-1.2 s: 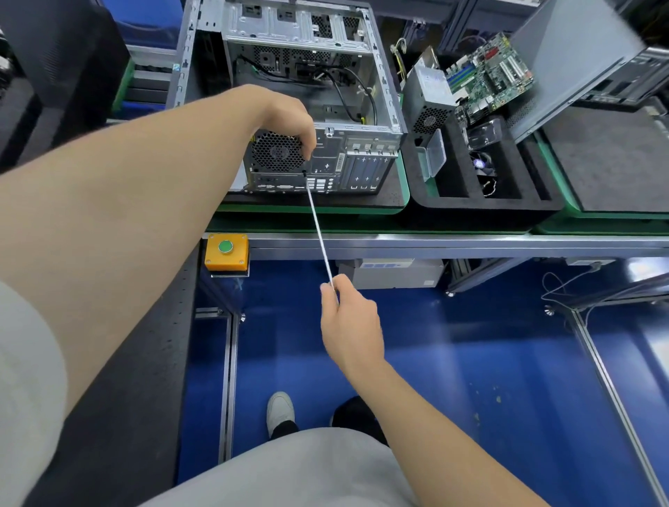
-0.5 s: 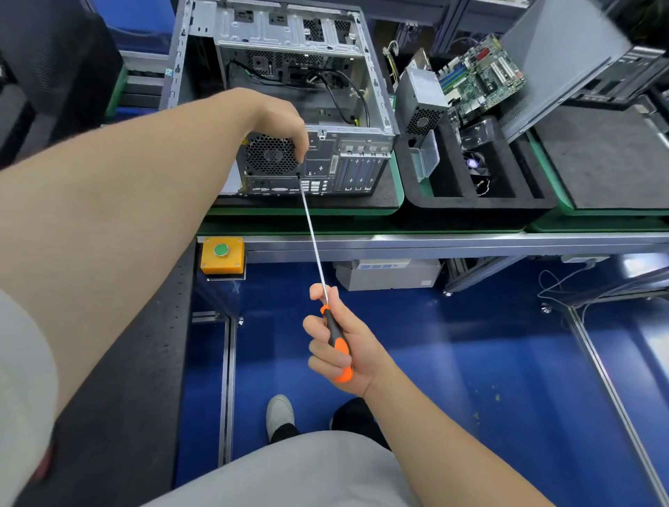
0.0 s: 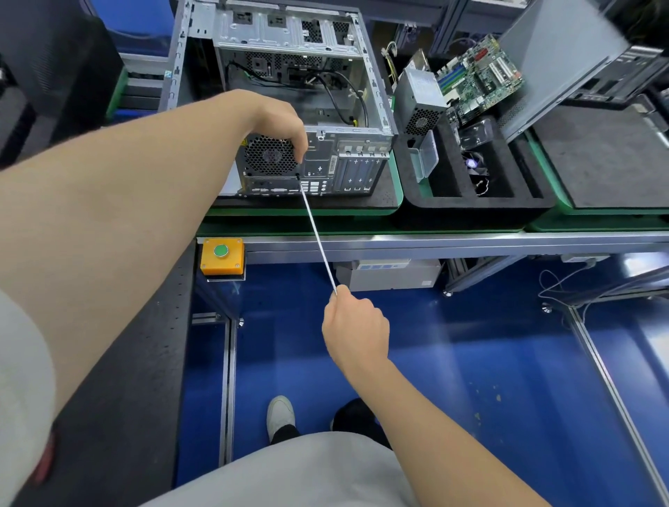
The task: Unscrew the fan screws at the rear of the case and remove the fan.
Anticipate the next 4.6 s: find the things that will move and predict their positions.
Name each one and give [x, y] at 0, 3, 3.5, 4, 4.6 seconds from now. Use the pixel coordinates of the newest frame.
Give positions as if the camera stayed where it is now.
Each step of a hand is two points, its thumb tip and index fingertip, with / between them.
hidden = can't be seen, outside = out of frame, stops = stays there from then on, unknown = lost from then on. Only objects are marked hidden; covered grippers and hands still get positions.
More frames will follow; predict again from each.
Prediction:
long screwdriver with orange and black handle: [333, 285] [322, 292] stops
right hand: [342, 299]/[344, 309] [322, 304]/[316, 315] [315, 299]/[306, 309] [326, 311]/[312, 328] [311, 309]/[316, 330]

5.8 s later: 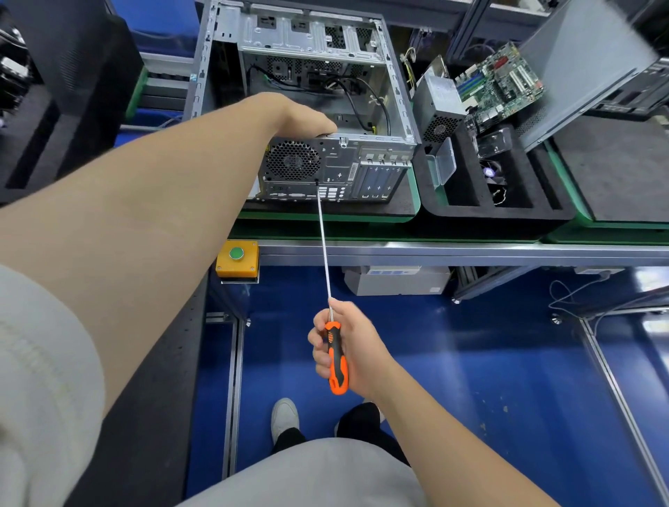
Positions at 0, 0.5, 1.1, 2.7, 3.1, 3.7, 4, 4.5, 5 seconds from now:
long screwdriver with orange and black handle: [329, 297] [321, 300] [332, 298] [332, 309] [333, 304] [333, 302] [335, 302] [331, 303] [350, 295]
right hand: [323, 304]/[319, 333] [305, 323]/[303, 324] [324, 291]/[311, 308] [328, 299]/[309, 314] [329, 294]/[309, 305] [328, 293]/[307, 298] [328, 291]/[309, 297] [319, 296]/[316, 301] [329, 226]/[309, 222]

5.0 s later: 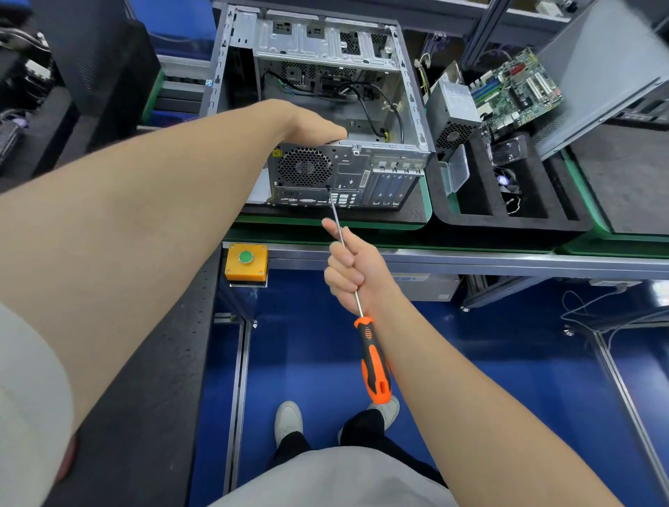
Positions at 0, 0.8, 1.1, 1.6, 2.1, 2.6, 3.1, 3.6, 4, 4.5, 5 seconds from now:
left hand: [341, 132]/[326, 131] [345, 134]/[328, 133] [346, 133]/[329, 134] [343, 134]/[322, 139] [341, 137]/[314, 151] [341, 138]/[316, 152] [341, 138]/[318, 150] [344, 136]/[321, 138] stops
right hand: [339, 233]/[320, 229] [343, 221]/[338, 229] [332, 227]/[322, 224] [328, 211]/[315, 208] [327, 197]/[318, 195] [325, 199]/[317, 202] [326, 197]/[322, 189] [324, 196]/[321, 200] [329, 199]/[320, 197] [325, 197]/[323, 201] [325, 200]/[324, 203]

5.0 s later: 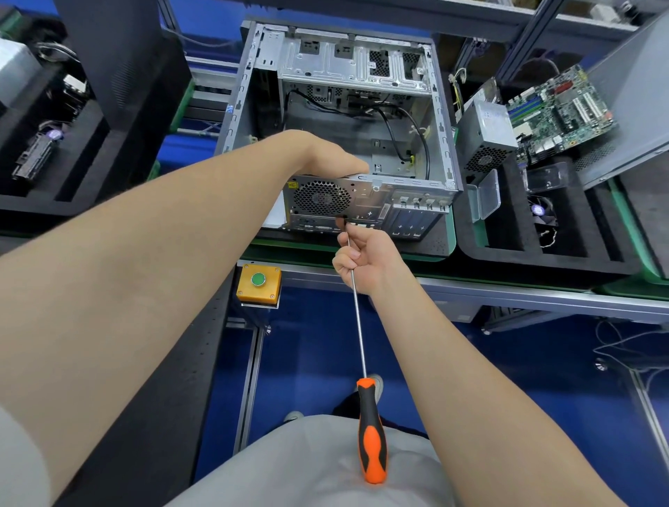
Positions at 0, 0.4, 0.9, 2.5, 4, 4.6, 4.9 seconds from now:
long screwdriver with orange and black handle: [362, 353] [346, 350] [344, 362] [346, 351] [357, 348] [372, 346] [351, 349]
left hand: [365, 168]/[342, 166] [364, 170]/[336, 163] [363, 165]/[329, 175] [365, 167]/[342, 164] [364, 169]/[340, 166] [365, 167]/[345, 162] [368, 168]/[346, 166]
right hand: [341, 230]/[340, 235] [350, 219]/[342, 226] [325, 228]/[320, 244] [338, 253]/[320, 242] [345, 246]/[334, 240] [345, 241]/[335, 245] [334, 242]/[332, 245]

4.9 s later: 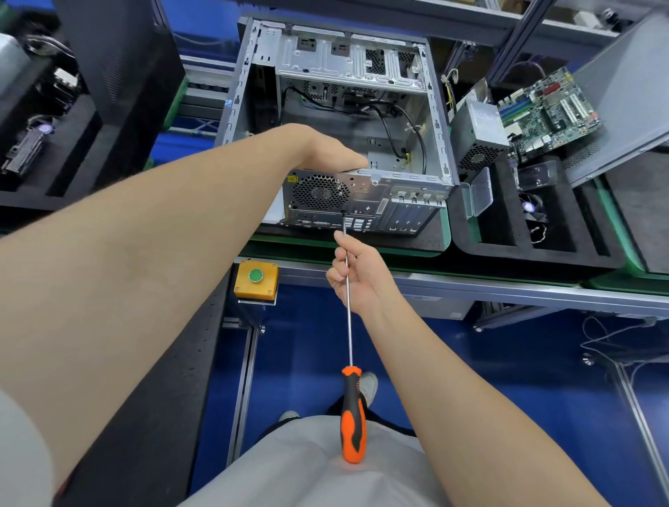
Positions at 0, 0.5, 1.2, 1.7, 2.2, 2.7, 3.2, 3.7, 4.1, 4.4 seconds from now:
long screwdriver with orange and black handle: [350, 342] [346, 343] [346, 341] [347, 346] [345, 352] [319, 350] [304, 340] [307, 339] [310, 338] [302, 338]
left hand: [366, 163]/[344, 162] [366, 163]/[346, 160] [364, 165]/[347, 162] [363, 165]/[341, 160] [365, 164]/[339, 160] [357, 156]/[314, 165] [279, 199]/[288, 176] [281, 185]/[291, 171] [282, 184]/[291, 169] [281, 182]/[286, 174]
right hand: [333, 237]/[331, 240] [339, 240]/[330, 234] [331, 242]/[334, 237] [333, 246]/[334, 240] [329, 250]/[328, 246] [298, 245]/[290, 237] [294, 239]/[288, 223] stops

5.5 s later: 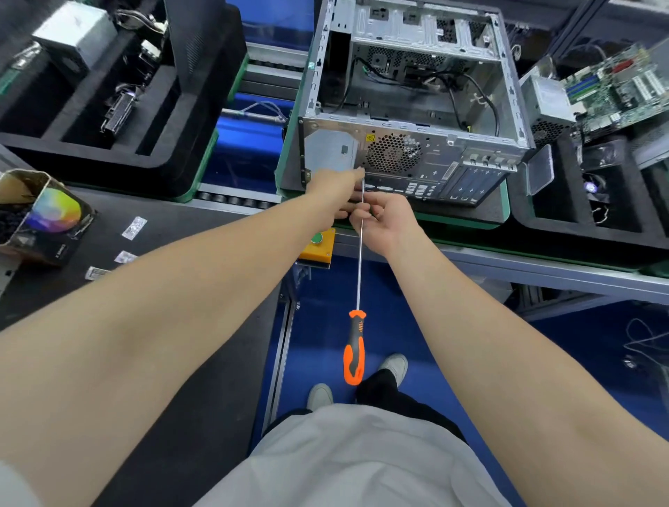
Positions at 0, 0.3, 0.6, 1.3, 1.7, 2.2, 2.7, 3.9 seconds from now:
long screwdriver with orange and black handle: [359, 287] [360, 286] [366, 288] [359, 286] [344, 284] [350, 285] [357, 285] [367, 282]
left hand: [362, 175]/[363, 189] [364, 185]/[366, 189] [358, 183]/[370, 183] [351, 184]/[371, 183] [355, 182]/[371, 182] [351, 185]/[370, 181] [356, 184]/[373, 181] [364, 182]/[373, 178]
right hand: [358, 202]/[357, 194] [363, 199]/[359, 191] [361, 231]/[345, 231] [357, 259]/[343, 257] [347, 253]/[328, 248] [351, 261]/[339, 257] [354, 262]/[349, 261] [366, 249]/[348, 268]

